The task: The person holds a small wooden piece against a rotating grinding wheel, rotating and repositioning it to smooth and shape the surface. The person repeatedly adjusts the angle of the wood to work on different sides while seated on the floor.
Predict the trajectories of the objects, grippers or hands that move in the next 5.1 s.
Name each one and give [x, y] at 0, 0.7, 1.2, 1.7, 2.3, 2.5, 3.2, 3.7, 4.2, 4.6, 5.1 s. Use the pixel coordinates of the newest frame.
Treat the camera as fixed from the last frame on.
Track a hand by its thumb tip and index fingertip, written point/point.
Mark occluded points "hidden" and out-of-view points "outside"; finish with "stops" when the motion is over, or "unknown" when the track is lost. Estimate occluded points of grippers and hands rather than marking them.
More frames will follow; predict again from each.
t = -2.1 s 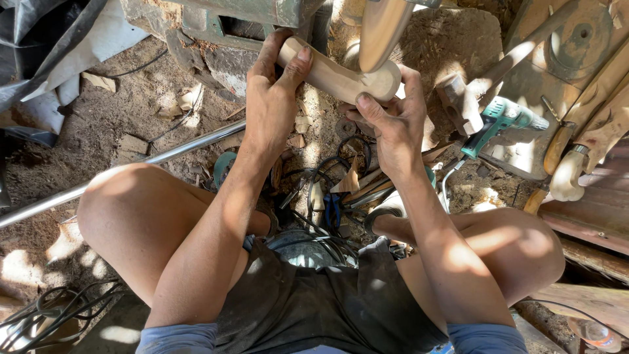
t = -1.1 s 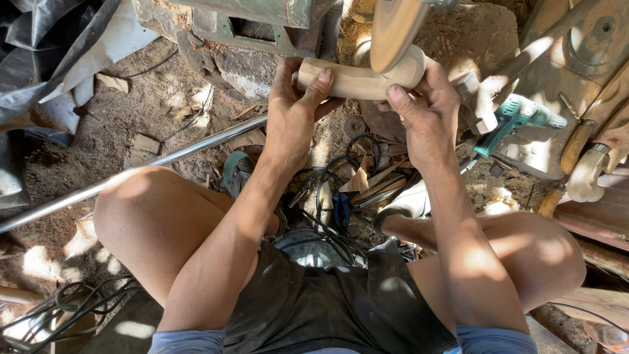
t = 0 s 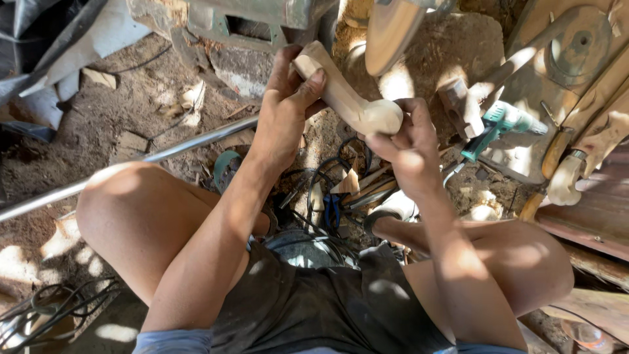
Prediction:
curved pale wooden handle: [344, 96] [391, 98] [383, 58] [378, 69] [377, 74] [378, 71] [371, 79] [386, 91] [384, 65] [377, 65] [374, 96]
left hand: [320, 70]/[307, 40] [376, 153]/[366, 131] [390, 105]/[378, 124] [378, 104]/[371, 118] [388, 124]/[381, 128] [392, 116]/[386, 117] [378, 125]/[374, 132] [412, 149]/[380, 118] [394, 101]/[370, 81] [378, 102]/[380, 87] [368, 140]/[374, 130]
right hand: [379, 128]/[387, 109] [393, 113]/[398, 72] [392, 56]/[397, 21] [388, 57]/[382, 48] [398, 62]/[391, 33] [397, 53]/[393, 26] [390, 70]/[385, 48] [407, 81]/[406, 52] [402, 45]/[393, 16] [394, 49]/[384, 28] [391, 89]/[389, 66]

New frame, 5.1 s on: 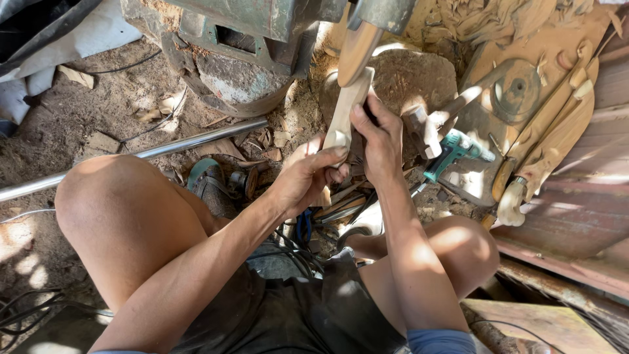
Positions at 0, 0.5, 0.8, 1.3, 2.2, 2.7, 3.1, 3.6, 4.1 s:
curved pale wooden handle: [347, 113] [357, 110] [362, 94] [363, 86] [349, 108] [342, 123] [349, 131] [348, 155] [352, 171]
left hand: [341, 150]/[347, 143] [332, 129]/[339, 125] [327, 110]/[346, 110] [330, 92]/[350, 92] [321, 129]/[338, 127] [311, 145]/[333, 146] [350, 165]/[340, 137] [331, 160]/[353, 153] [338, 152]/[363, 161]
right hand: [362, 109]/[360, 90] [377, 92]/[368, 77] [380, 71]/[374, 48] [383, 58]/[381, 23] [360, 91]/[371, 54] [352, 111]/[361, 70] [351, 144]/[358, 113] [377, 138]/[366, 125] [374, 161]/[378, 129]

